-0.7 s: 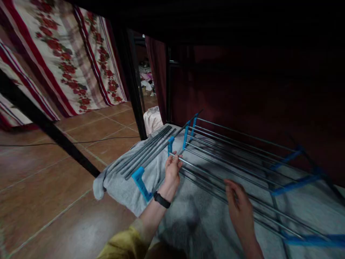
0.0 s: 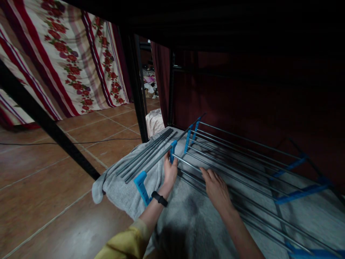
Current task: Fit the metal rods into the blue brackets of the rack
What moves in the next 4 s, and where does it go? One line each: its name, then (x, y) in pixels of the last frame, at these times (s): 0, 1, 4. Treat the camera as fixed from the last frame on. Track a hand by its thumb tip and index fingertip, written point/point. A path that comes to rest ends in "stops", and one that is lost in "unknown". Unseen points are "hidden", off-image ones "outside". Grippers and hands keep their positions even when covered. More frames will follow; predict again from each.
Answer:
metal rack with blue brackets: (229, 167) (231, 167) (213, 160)
silver metal rod: (226, 189) (228, 192) (218, 180)
left hand: (175, 159)/(171, 151) (175, 160)/(175, 154) (183, 169)/(179, 159)
right hand: (208, 180)/(200, 170) (208, 180)/(200, 171) (285, 244)/(286, 232)

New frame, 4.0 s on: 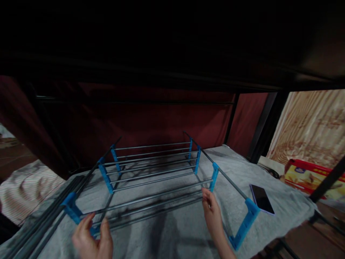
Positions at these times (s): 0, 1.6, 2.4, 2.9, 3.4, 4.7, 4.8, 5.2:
left hand: (107, 220)/(97, 213) (166, 148)/(166, 148) stops

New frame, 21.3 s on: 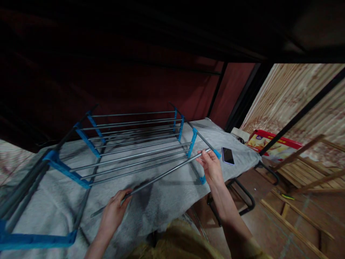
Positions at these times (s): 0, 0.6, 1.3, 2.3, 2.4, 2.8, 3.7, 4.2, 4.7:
silver metal rod: (156, 179) (165, 178) (148, 195) (155, 190) (156, 190) (153, 191) (150, 194) (143, 196) (142, 196)
left hand: (133, 196)/(133, 192) (125, 217)/(126, 213) (103, 236)/(115, 223) (99, 223)/(104, 221) (103, 220)/(107, 218) (110, 213)/(114, 212) (110, 207)/(107, 210) (101, 211)/(100, 210) (91, 217)/(90, 214)
right hand: (204, 152)/(204, 154) (196, 149)/(196, 146) (178, 171)/(181, 172) (184, 173)/(184, 173) (184, 173)/(183, 173) (183, 176)/(182, 176) (182, 182)/(182, 182) (184, 181)/(185, 181) (189, 179)/(191, 178)

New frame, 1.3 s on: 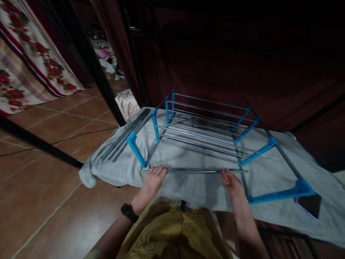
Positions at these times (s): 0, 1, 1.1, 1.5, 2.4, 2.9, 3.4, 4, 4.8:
left hand: (161, 174)/(167, 173) (160, 166)/(161, 166) (162, 166)/(164, 166) (167, 164)/(168, 165) (168, 160)/(166, 161) (163, 159)/(163, 158) (156, 159)/(157, 157) (165, 156)/(164, 155) (191, 162)/(190, 160)
right hand: (225, 169)/(228, 172) (229, 175)/(229, 174) (229, 175)/(229, 174) (227, 177)/(226, 176) (225, 181)/(225, 181) (229, 182)/(230, 182) (236, 184)/(238, 184) (238, 190)/(244, 192) unknown

